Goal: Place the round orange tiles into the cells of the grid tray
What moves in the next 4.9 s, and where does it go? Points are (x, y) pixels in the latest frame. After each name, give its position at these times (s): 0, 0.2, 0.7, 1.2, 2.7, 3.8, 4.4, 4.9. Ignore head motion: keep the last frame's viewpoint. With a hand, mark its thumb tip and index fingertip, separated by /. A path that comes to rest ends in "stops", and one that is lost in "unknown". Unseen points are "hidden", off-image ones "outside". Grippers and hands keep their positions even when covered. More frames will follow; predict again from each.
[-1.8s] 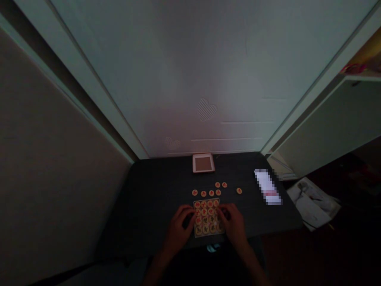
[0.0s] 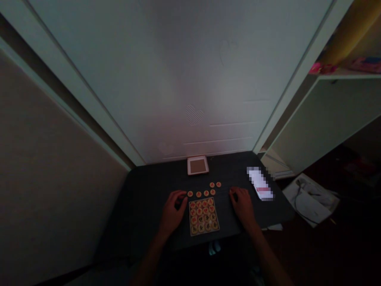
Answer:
round orange tile: (232, 192) (225, 196) (208, 208) (207, 211) (207, 214) (202, 219) (194, 227) (193, 230)
left hand: (186, 199)/(187, 194) (189, 201)/(189, 197) (208, 211)/(208, 210) (206, 211)/(208, 209) (189, 224)/(191, 216) stops
right hand: (230, 194)/(230, 191) (225, 198)/(225, 191) (209, 218)/(205, 207) (207, 217)/(204, 208) (209, 214)/(206, 214) (203, 221)/(200, 221) (196, 227)/(195, 228) (196, 227)/(195, 227)

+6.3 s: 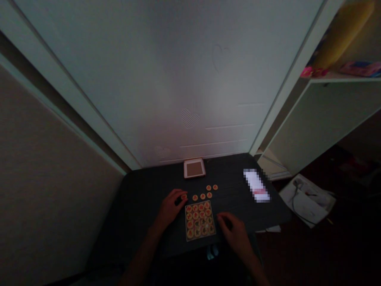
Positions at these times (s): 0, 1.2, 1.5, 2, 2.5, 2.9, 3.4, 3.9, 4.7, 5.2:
round orange tile: (185, 197) (206, 217) (208, 217) (200, 227) (197, 232) stops
left hand: (187, 199)/(188, 193) (205, 219)/(207, 217) (196, 216)/(198, 213) (187, 230)/(190, 219) (189, 233)/(193, 227) (188, 233)/(192, 226) (185, 209)/(188, 206) (197, 196)/(198, 192) (204, 197)/(205, 192) (196, 198)/(196, 192)
right hand: (220, 218)/(217, 217) (208, 220)/(207, 215) (208, 219)/(207, 216) (201, 227)/(198, 227) (200, 230)/(197, 232) (199, 230)/(198, 232) (215, 217)/(213, 216) (226, 211)/(224, 211) stops

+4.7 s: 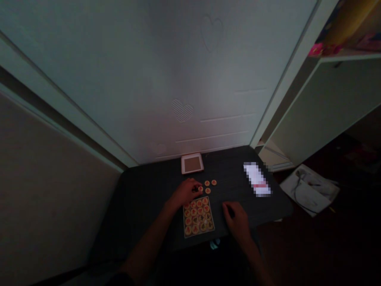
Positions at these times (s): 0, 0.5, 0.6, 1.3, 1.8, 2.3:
round orange tile: (214, 182) (214, 182) (214, 182) (214, 185) (213, 198) (217, 197)
left hand: (202, 193)/(203, 188) (194, 195)/(194, 188) (193, 195)/(193, 189) (187, 194)/(191, 192) (195, 197)/(198, 197) (195, 199)/(199, 198)
right hand: (225, 207)/(223, 206) (225, 205)/(223, 204) (224, 202)/(221, 199) (215, 189)/(212, 186) (215, 202)/(212, 194) (216, 199)/(215, 197)

